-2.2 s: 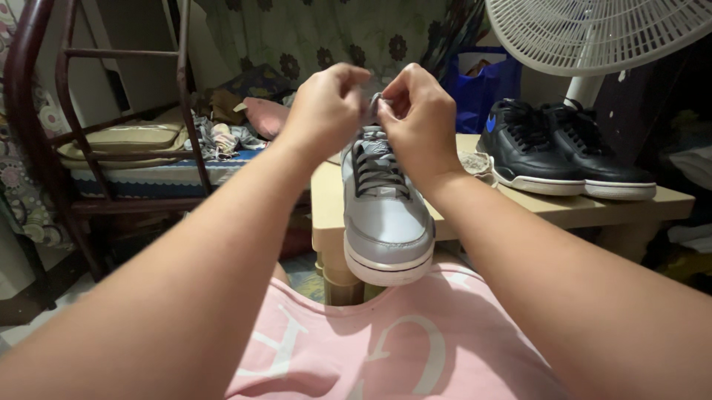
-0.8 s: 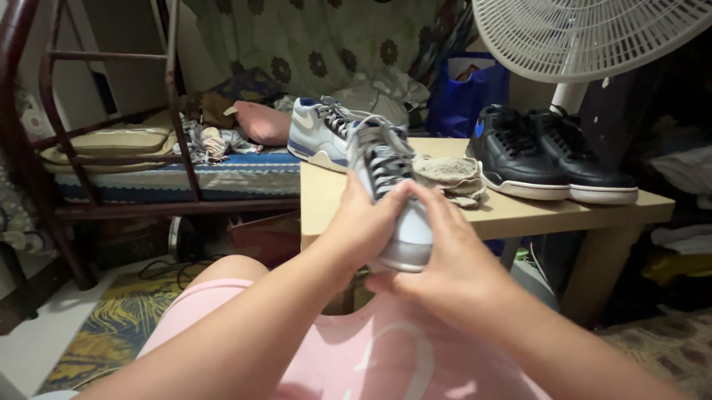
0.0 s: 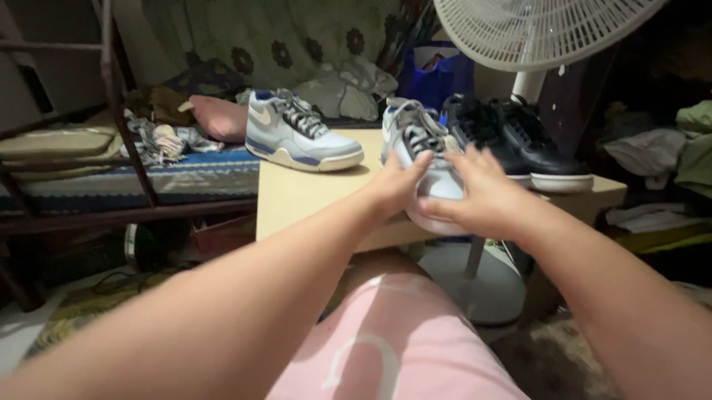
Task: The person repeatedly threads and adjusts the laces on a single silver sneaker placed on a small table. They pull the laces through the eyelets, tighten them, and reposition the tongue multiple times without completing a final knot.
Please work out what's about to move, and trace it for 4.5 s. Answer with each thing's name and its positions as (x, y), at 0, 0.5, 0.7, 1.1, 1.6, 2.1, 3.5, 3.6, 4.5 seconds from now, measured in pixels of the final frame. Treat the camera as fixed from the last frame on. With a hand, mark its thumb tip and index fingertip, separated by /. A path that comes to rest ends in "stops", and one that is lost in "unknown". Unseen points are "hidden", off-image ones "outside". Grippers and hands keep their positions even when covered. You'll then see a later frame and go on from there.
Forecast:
silver-grey sneaker: (423, 161) (414, 229) stops
silver-grey sneaker: (300, 136) (330, 121) (348, 124) (342, 190) (334, 210) (333, 214) (340, 210) (341, 211) (336, 226)
grey shoelace: (300, 113) (300, 113) (300, 113) (300, 113) (338, 164) (333, 173) (335, 169) (336, 170) (328, 197)
left hand: (429, 155)/(389, 149) (357, 132)/(341, 138) (357, 135)/(338, 139) (314, 138)/(294, 119) (319, 140)/(312, 129) (306, 106)/(310, 116) (298, 142)/(309, 137) (304, 143)/(314, 139) (324, 159)/(329, 162)
right hand: (421, 204)/(442, 146) (387, 131)/(387, 137) (393, 137)/(393, 142) (365, 210)/(358, 210) (353, 204)/(375, 207) (317, 155)/(339, 128) (328, 148)/(329, 143) (323, 137)/(327, 143) (315, 152)/(310, 162)

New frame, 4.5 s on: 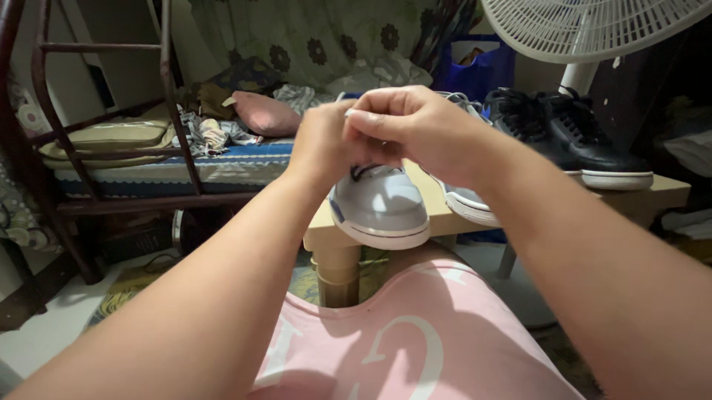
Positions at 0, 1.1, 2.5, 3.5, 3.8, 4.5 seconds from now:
grey shoelace: (367, 167) (357, 146) (376, 152) (355, 150) (368, 159) (360, 149)
left hand: (363, 132)/(368, 135) (294, 111)/(281, 104) (370, 130)/(364, 125) (251, 113)/(239, 112) (359, 127)/(350, 108) (315, 116)/(314, 108)
right hand: (362, 116)/(355, 127) (374, 119)/(371, 119) (433, 103)/(450, 72) (397, 123)/(390, 121) (367, 143)/(375, 131) (373, 142)/(376, 131)

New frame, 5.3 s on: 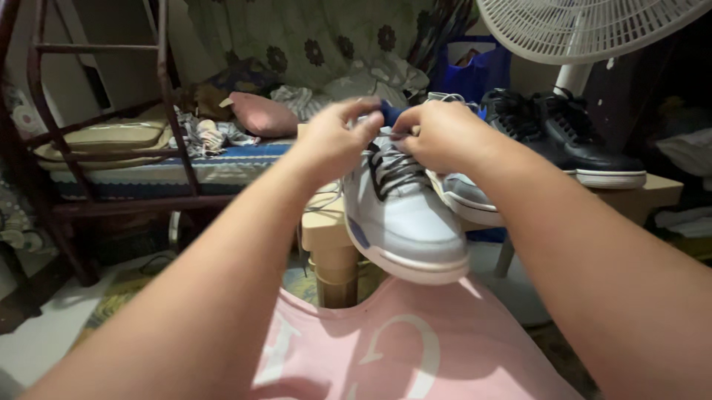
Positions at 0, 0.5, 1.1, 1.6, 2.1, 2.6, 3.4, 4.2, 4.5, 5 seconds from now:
silver-grey sneaker: (400, 198) (409, 194) (403, 195) (397, 200) (388, 195) (385, 199) (385, 197) (391, 197) stops
grey shoelace: (395, 169) (404, 158) (405, 156) (397, 167) (381, 161) (377, 165) (393, 163) (389, 170) (384, 175) (391, 172)
left hand: (376, 115)/(370, 98) (375, 121)/(364, 113) (366, 123)/(359, 118) (367, 126)/(362, 117) (354, 128)/(347, 117) (298, 108)/(291, 93) (377, 138)/(381, 128) (360, 113)/(336, 92) (363, 117)/(362, 115) (371, 116)/(369, 119)
right hand: (404, 146)/(397, 136) (444, 114)/(439, 98) (489, 75)/(493, 65) (472, 83)/(483, 81) (413, 134)/(409, 128) (413, 133)/(419, 129) (406, 127)/(409, 119) (399, 114)/(397, 119) (384, 140)/(383, 125) (399, 133)/(403, 98)

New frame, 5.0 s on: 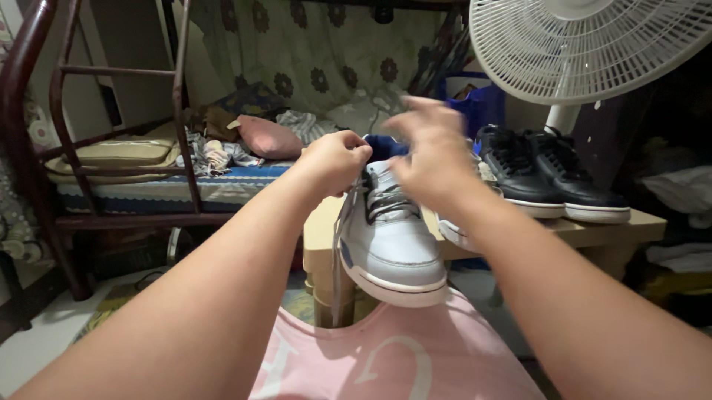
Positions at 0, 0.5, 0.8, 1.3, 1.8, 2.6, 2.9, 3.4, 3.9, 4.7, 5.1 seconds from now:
silver-grey sneaker: (389, 224) (391, 225) (393, 228) (390, 224) (406, 223) (409, 225) (397, 234) stops
grey shoelace: (387, 202) (395, 198) (383, 203) (387, 200) (400, 200) (407, 197) (392, 203) (401, 204) (402, 201) (387, 177) (388, 195)
left hand: (370, 150)/(367, 152) (364, 151)/(365, 151) (365, 151)/(367, 152) (382, 176)/(375, 150) (394, 143)/(382, 141) (397, 141)/(383, 134) (393, 136)/(379, 149) (395, 134)/(382, 129) (411, 165)/(411, 168) (338, 127)/(349, 128) (388, 130)/(381, 127)
right hand: (396, 166)/(400, 136) (466, 135)/(472, 133) (388, 182)/(387, 171) (407, 186)/(414, 155) (419, 191)/(424, 184) (429, 191)/(418, 177) (410, 202)/(406, 182) (441, 168)/(430, 163) (434, 181)/(420, 178) (452, 172)/(451, 164) (403, 156)/(393, 143)

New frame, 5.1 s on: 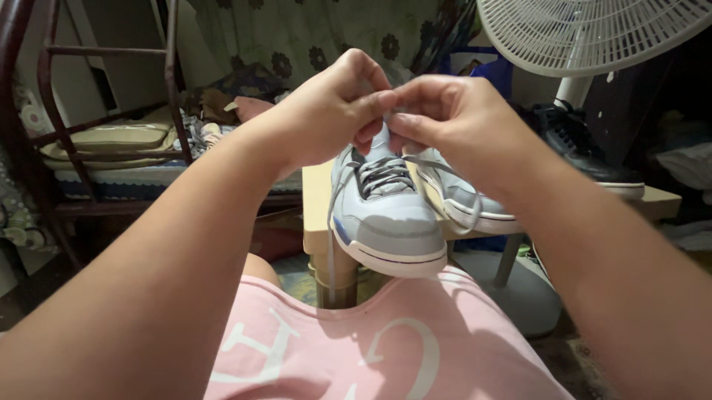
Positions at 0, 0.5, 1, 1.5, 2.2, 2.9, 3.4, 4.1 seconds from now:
silver-grey sneaker: (385, 202) (385, 202) (391, 202) (397, 194) (400, 195) (397, 199) (400, 198) (405, 196)
left hand: (386, 98)/(379, 96) (407, 96)/(394, 88) (378, 161)/(349, 137) (386, 117)/(373, 114) (392, 113)/(382, 121) (394, 121)/(381, 121) (398, 119)/(385, 119) (367, 135)/(344, 156)
right hand: (403, 126)/(392, 113) (398, 124)/(395, 121) (395, 141)/(392, 136) (406, 159)/(403, 152) (397, 159)/(398, 152) (403, 155)/(390, 146) (394, 159)/(386, 152) (383, 153)/(381, 147)

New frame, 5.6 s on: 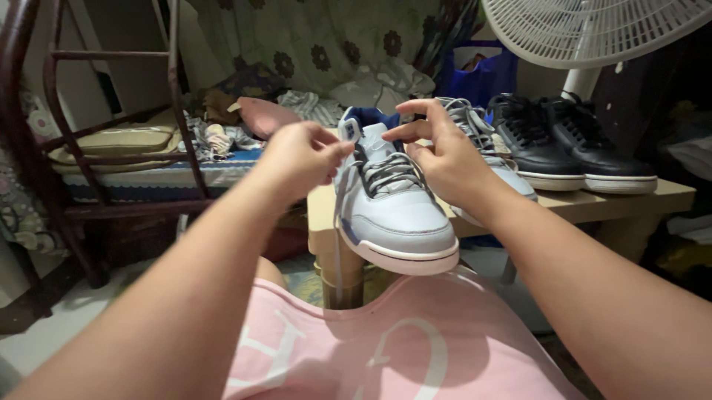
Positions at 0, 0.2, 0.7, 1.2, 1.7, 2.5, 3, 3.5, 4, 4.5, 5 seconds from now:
silver-grey sneaker: (393, 196) (389, 192) (387, 193) (398, 191) (392, 191) (370, 189) (358, 190) (347, 188) (356, 187) (348, 199) (348, 199)
grey shoelace: (387, 173) (384, 170) (381, 170) (389, 166) (375, 162) (361, 160) (352, 165) (341, 163) (356, 163) (337, 148) (345, 167)
left hand: (346, 144)/(335, 146) (347, 145)/(340, 144) (338, 138)/(338, 139) (220, 121)/(207, 73) (304, 105)/(317, 115) (295, 146)/(319, 146) (276, 152)/(303, 154) (254, 155)/(273, 148) (333, 156)/(319, 147) (317, 61)/(330, 58) (340, 102)/(356, 107)
right hand: (411, 149)/(400, 113) (422, 154)/(399, 112) (425, 154)/(402, 109) (438, 155)/(421, 103) (426, 136)/(409, 105) (382, 105)/(386, 104) (365, 113)/(367, 115) (369, 109)/(374, 108) (373, 111)/(370, 99) (340, 144)/(331, 128) (362, 127)/(350, 117)

